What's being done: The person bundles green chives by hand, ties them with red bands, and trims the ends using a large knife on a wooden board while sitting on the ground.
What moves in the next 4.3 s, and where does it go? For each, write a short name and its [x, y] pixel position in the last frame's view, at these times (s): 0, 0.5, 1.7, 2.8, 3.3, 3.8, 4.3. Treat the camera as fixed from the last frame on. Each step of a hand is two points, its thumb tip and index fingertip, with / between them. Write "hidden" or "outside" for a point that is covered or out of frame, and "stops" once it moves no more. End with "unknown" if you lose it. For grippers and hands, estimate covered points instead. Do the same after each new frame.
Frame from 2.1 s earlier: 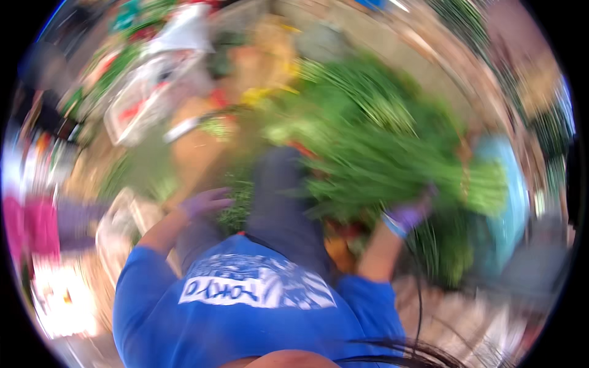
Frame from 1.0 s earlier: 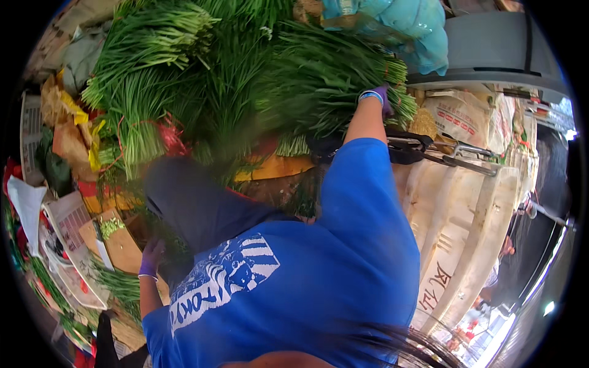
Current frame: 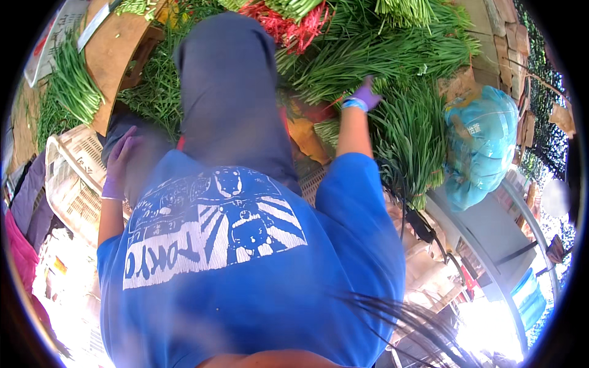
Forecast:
loose bunch of green chives: hidden hidden [95, 20] hidden outside outside outside
left hand: [132, 138]/[137, 127] [116, 157]/[120, 148] [148, 91]/[136, 47] unknown
right hand: [374, 79]/[385, 93] [308, 70]/[339, 94] [130, 97]/[121, 58] unknown

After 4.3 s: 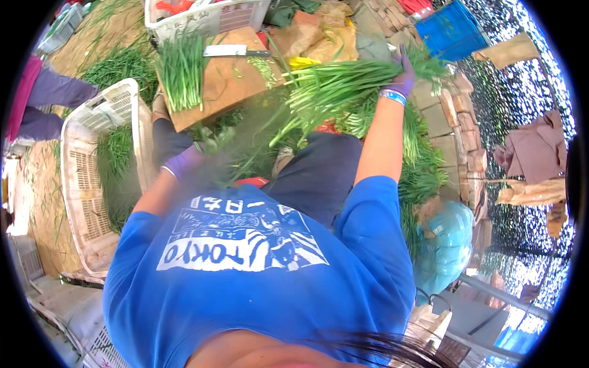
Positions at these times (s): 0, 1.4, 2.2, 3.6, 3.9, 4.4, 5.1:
loose bunch of green chives: [354, 81] [178, 105] [118, 133] [128, 123] [123, 135] [107, 154] [103, 159]
cleaver with a black handle: [234, 51] [234, 51] [237, 54] [246, 97] [203, 122] [262, 62] [242, 71]
left hand: [222, 166]/[231, 140] [196, 107]/[196, 92] [107, 146]/[117, 111] [116, 143]/[133, 96] [109, 148]/[125, 96] [95, 170]/[103, 113] [94, 178]/[101, 125]
right hand: [400, 55]/[392, 51] [453, 15]/outside [257, 58]/[259, 57] [270, 99]/[257, 98] [230, 119]/[218, 121] [276, 81]/[269, 70] [207, 117]/[209, 104]

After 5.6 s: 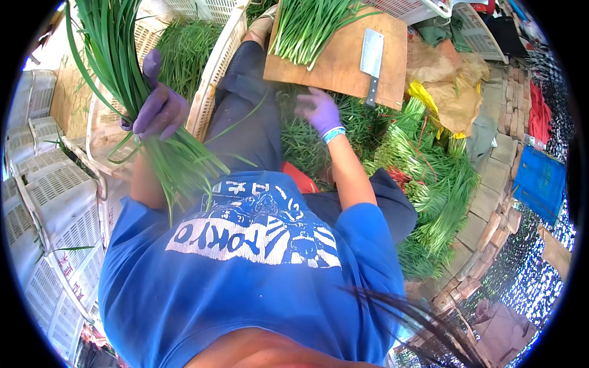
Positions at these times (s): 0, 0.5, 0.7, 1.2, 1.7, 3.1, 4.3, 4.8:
loose bunch of green chives: [140, 106] [135, 105] [146, 111] [153, 176] [293, 182] [286, 56] [256, 48] [302, 84]
left hand: [120, 120]/[160, 50] [131, 112]/[166, 59] [127, 132]/[178, 48] [125, 171]/[159, 107] [319, 152]/[384, 159] [295, 37]/[294, 34] [246, 21]/[252, 20] [261, 38]/[303, 37]
right hand: [301, 107]/[310, 95] [308, 63]/[315, 65] [320, 73]/[322, 74] [326, 179]/[327, 166] [292, 228]/[311, 148] [309, 169]/[309, 166] [339, 148]/[344, 137] [379, 159]/[413, 151]

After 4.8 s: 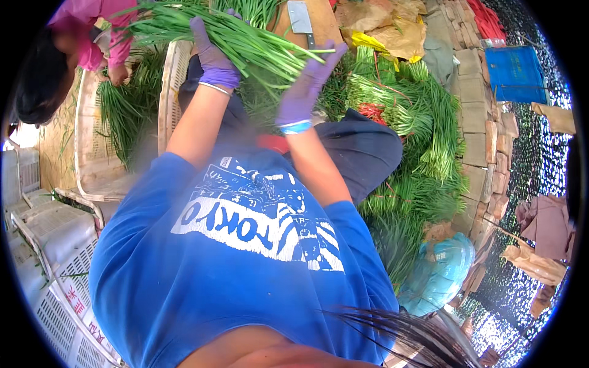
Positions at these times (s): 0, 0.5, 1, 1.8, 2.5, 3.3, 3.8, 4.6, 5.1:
loose bunch of green chives: [230, 39] [218, 44] [201, 50] outside [353, 17] [436, 46] [416, 31] [420, 50] [406, 41]
left hand: [191, 22]/[223, 14] [189, 21]/outside [178, 21]/outside [313, 15]/[320, 3] [312, 37]/outside [275, 103]/[276, 101] [342, 52]/[349, 42] [263, 112]/[262, 102] [310, 50]/[317, 48]
right hand: [317, 65]/[350, 54] [281, 91]/[289, 60] [305, 124]/[306, 102] outside outside [484, 21]/[476, 13] [464, 5]/outside [476, 33]/[462, 22] [463, 19]/[449, 10]

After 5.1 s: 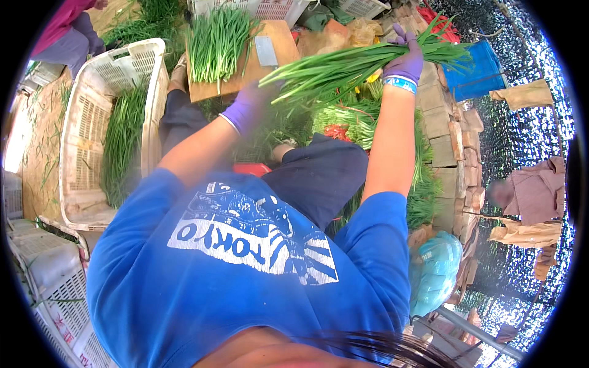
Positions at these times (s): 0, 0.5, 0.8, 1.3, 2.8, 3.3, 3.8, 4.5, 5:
loose bunch of green chives: [364, 63] [357, 66] [361, 66] [351, 71] [341, 62] [371, 68] [259, 52] [184, 47] [222, 58]
left hand: [281, 81]/[285, 79] [292, 114]/[300, 111] [297, 98]/[307, 105] [293, 114]/[307, 103] [341, 102]/[320, 93] [259, 131]/[263, 88] [281, 67]/[278, 46] [194, 45]/[207, 35] [240, 81]/[245, 49]
right hand: [412, 33]/[400, 28] [408, 40]/[397, 33] [409, 46]/[399, 38] [403, 45]/[391, 39] [369, 36]/[368, 37] [400, 41]/[394, 39] [338, 26]/[356, 8] [308, 167]/[313, 173] [266, 116]/[272, 90]

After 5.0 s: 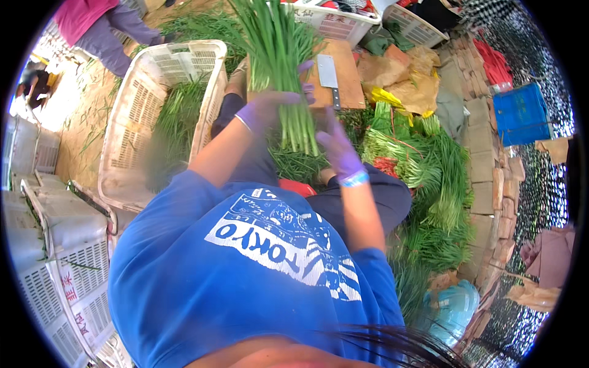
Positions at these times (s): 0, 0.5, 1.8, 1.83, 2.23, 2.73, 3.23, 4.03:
loose bunch of green chives: [281, 74] [306, 97] [316, 110] [320, 112] [313, 110] [322, 135] [373, 100] [322, 118]
left hand: [296, 100]/[304, 67] [292, 123]/[315, 102] [290, 116]/[295, 107] [284, 114]/[284, 106] [299, 138]/[313, 100] [283, 166]/[304, 137] [287, 115]/[288, 104] [309, 149]/[307, 151]
right hand: [317, 139]/[327, 113] [302, 154]/[287, 139] [294, 162]/[289, 153] [295, 161]/[290, 153] [290, 168]/[287, 166] [303, 163]/[299, 154] [333, 126]/[335, 115] [299, 156]/[298, 153]

